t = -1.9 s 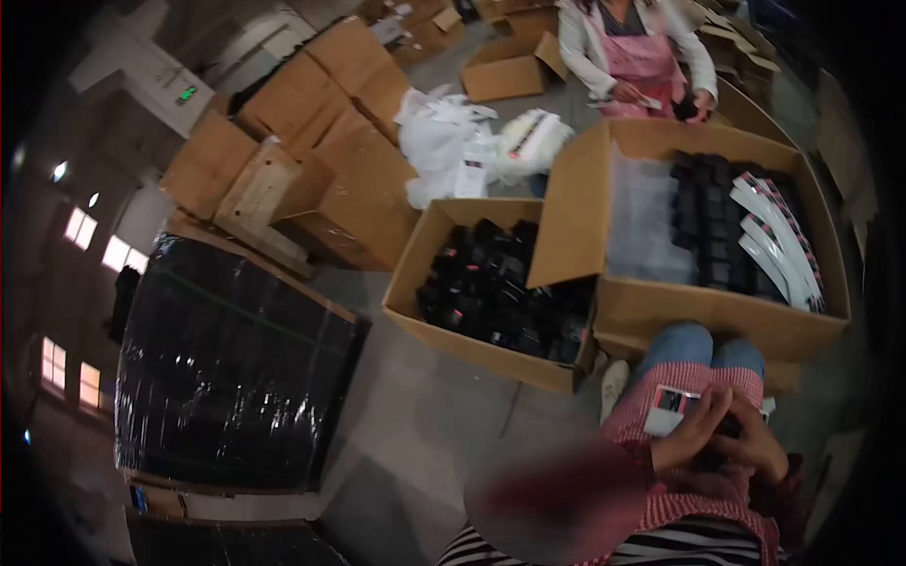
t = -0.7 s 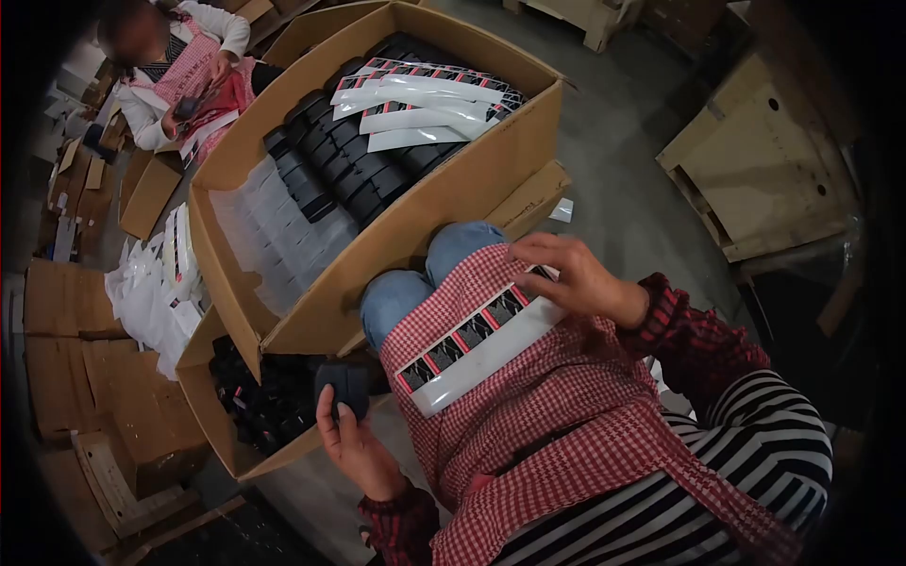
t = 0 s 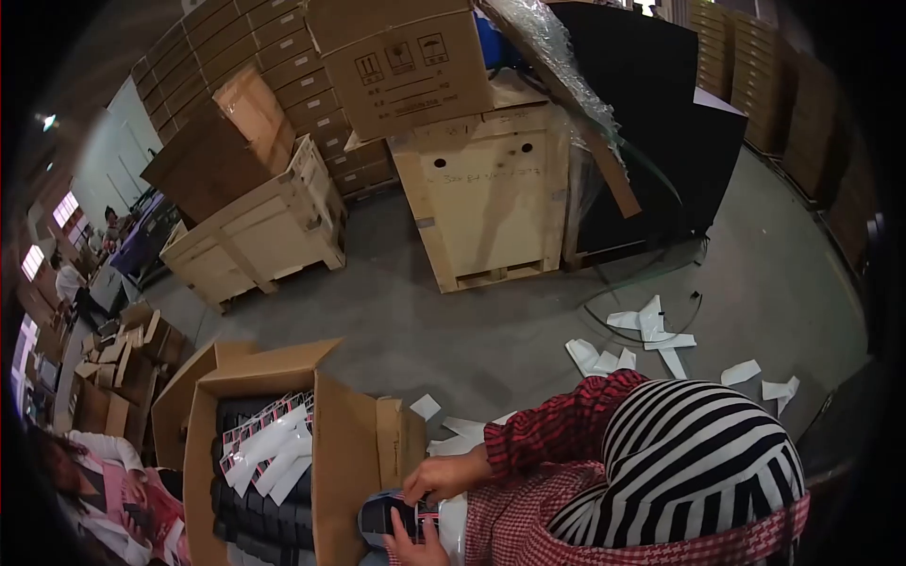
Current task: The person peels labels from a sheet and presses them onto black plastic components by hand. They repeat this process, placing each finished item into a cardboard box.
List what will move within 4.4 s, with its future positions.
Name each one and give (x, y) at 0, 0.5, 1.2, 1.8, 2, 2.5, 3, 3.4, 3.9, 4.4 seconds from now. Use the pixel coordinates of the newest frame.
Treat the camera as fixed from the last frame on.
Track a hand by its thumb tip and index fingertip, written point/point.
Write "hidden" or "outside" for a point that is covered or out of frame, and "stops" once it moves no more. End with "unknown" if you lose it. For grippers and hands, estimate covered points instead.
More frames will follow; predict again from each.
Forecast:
black plastic component: (384, 519) (391, 510) (389, 510) (385, 511) (387, 511) (382, 511) (381, 523) (381, 523) (374, 539) (372, 549)
white backing strip of labels: (447, 524) (449, 518) (447, 520) (446, 519) (446, 519) (444, 521) (445, 522) (446, 517) (386, 563) (386, 563)
black and red label: hidden hidden hidden hidden hidden hidden hidden (413, 503) (377, 535) (373, 557)
left hand: (410, 506)/(378, 495) (402, 496)/(372, 485) (398, 506)/(372, 497) (402, 507)/(378, 499) (403, 511)/(379, 504) (403, 511)/(381, 505) (403, 507)/(383, 502) (405, 507)/(384, 501) (394, 545)/(344, 546) (390, 553)/(344, 554)
right hand: (431, 506)/(407, 507) (427, 512)/(421, 506) (421, 514)/(409, 510) (419, 514)/(414, 507) (417, 514)/(418, 505) (416, 510)/(395, 504) (426, 508)/(419, 509) (425, 500)/(413, 499) (377, 520)/(362, 514) (373, 543)/(364, 538)

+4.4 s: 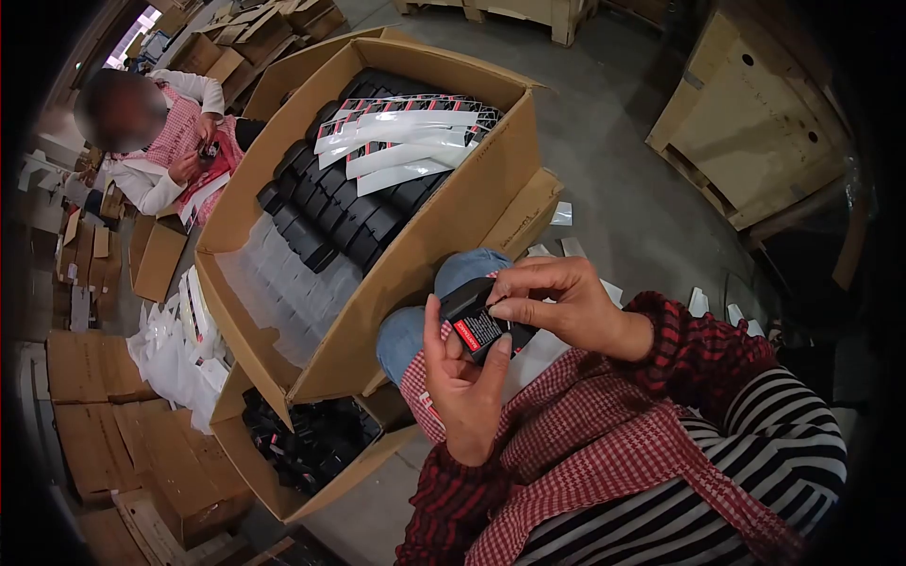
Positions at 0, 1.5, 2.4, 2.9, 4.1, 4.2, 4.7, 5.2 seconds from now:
black plastic component: (481, 317) (482, 317) (482, 321) (482, 324) (324, 457) (298, 471) hidden hidden
black plastic component: (319, 256) (319, 256) (319, 256) (319, 256) (319, 256) (319, 256) (319, 256) (277, 260)
black and red label: (477, 330) (473, 325) (475, 324) (475, 323) (319, 461) (295, 475) hidden hidden
right hand: (501, 313)/(492, 298) (497, 305)/(494, 302) (499, 314)/(494, 301) (498, 314)/(494, 297) (437, 311)/(427, 309) (433, 310)/(423, 306) (415, 314)/(416, 315) (424, 246)/(405, 209)

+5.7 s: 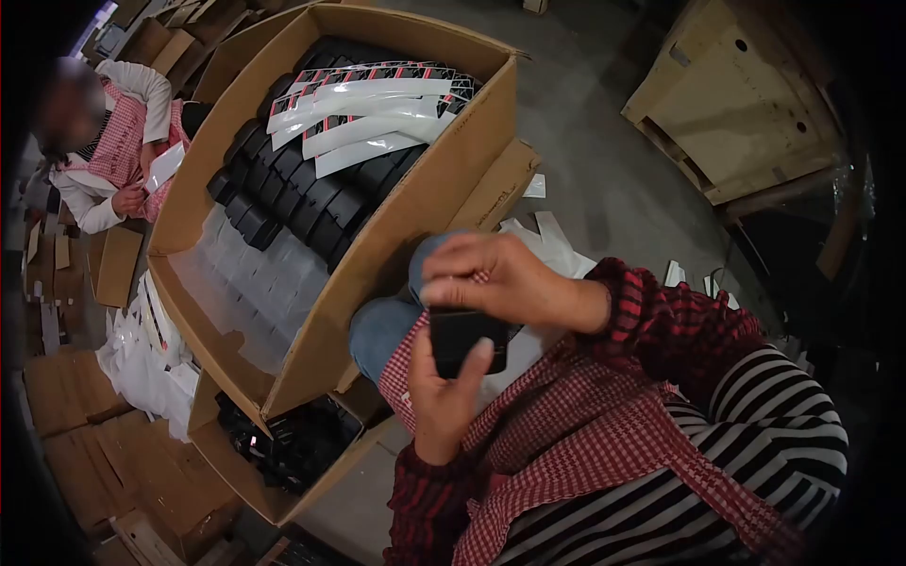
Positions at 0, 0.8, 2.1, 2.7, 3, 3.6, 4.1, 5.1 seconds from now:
black plastic component: (467, 340) (472, 305) (473, 320) (452, 334) (454, 357) (463, 355) stops
white backing strip of labels: (515, 357) (500, 348) (511, 354) (510, 387) stops
black and red label: hidden (510, 325) hidden (480, 353) (452, 376) (458, 371) (457, 368) (456, 363)
left hand: (484, 346)/(463, 322) (519, 337)/(500, 308) (509, 300)/(500, 283) (465, 360)/(381, 312) (481, 382)/(373, 330) (484, 381)/(390, 328) (487, 377)/(394, 322) (487, 373)/(400, 319)
right hand: (436, 303)/(431, 279) (530, 329)/(516, 299) (566, 332)/(560, 327) (519, 334)/(497, 303) (483, 352)/(461, 331) (486, 356)/(480, 336) (478, 350)/(472, 330) (480, 350)/(473, 327)

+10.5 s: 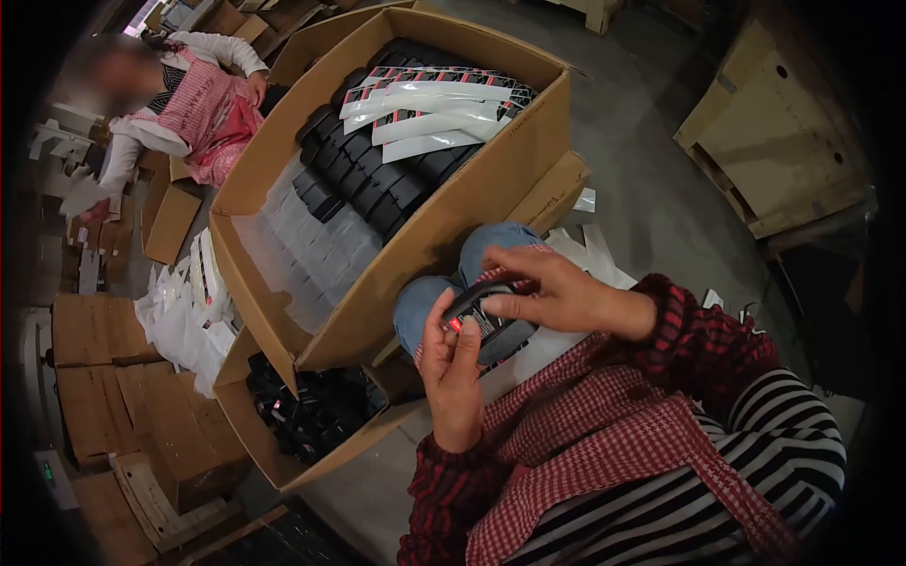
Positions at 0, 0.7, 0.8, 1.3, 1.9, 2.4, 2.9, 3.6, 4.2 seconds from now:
black plastic component: (488, 321) (436, 385) (413, 408) hidden hidden hidden hidden hidden hidden
black plastic component: (326, 207) (326, 207) (326, 207) (326, 207) hidden hidden (322, 202) (439, 423) (413, 365)
white backing strip of labels: (527, 358) (527, 358) (527, 358) (527, 358) (527, 358) (527, 358) (527, 358) (527, 358) (501, 349)
black and red label: (471, 323) (428, 384) (407, 409) hidden hidden hidden hidden hidden hidden
left hand: (461, 324)/(451, 294) (418, 384)/(413, 365) (389, 409)/(390, 392) (296, 458)/(289, 460) (474, 361)/(447, 345) (470, 401)/(448, 390) (414, 401)/(396, 392) (442, 422)/(393, 395) (481, 366)/(437, 346)
right hand: (494, 307)/(489, 275) (461, 303)/(450, 305) (471, 318)/(470, 324) (492, 328)/(495, 327) (395, 218)/(390, 219) (317, 281)/(288, 283) (340, 193)/(308, 192) (427, 422)/(402, 396) (507, 343)/(483, 312)

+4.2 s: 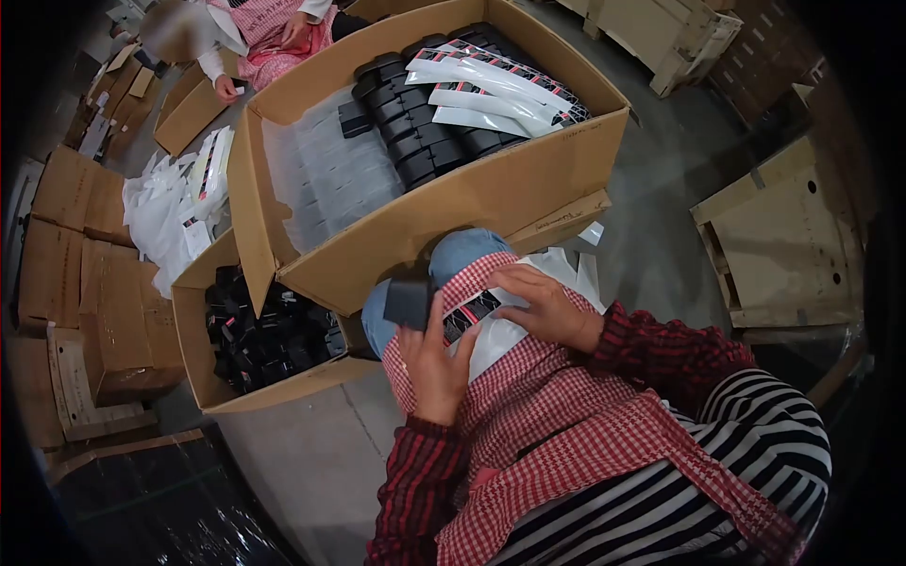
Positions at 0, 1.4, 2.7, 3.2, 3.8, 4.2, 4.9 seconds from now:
black plastic component: (409, 304) (429, 299) (433, 307) (436, 308) (436, 306) (436, 306) (411, 302)
white backing strip of labels: (490, 324) (495, 318) (482, 350) stops
black and red label: hidden hidden (420, 316) (424, 315) (425, 314) (425, 312) (395, 299)
left hand: (473, 328)/(439, 293) (458, 321)/(445, 291) (442, 331)/(375, 293) (445, 329)/(383, 290) (448, 329)/(386, 290) (447, 328)/(387, 289) (391, 310)/(361, 288)
right hand: (500, 318)/(491, 279) (512, 314)/(507, 310) (445, 294)/(438, 281) (449, 293)/(447, 283) (454, 295)/(451, 285) (452, 295)/(450, 284) (418, 261)/(428, 223)

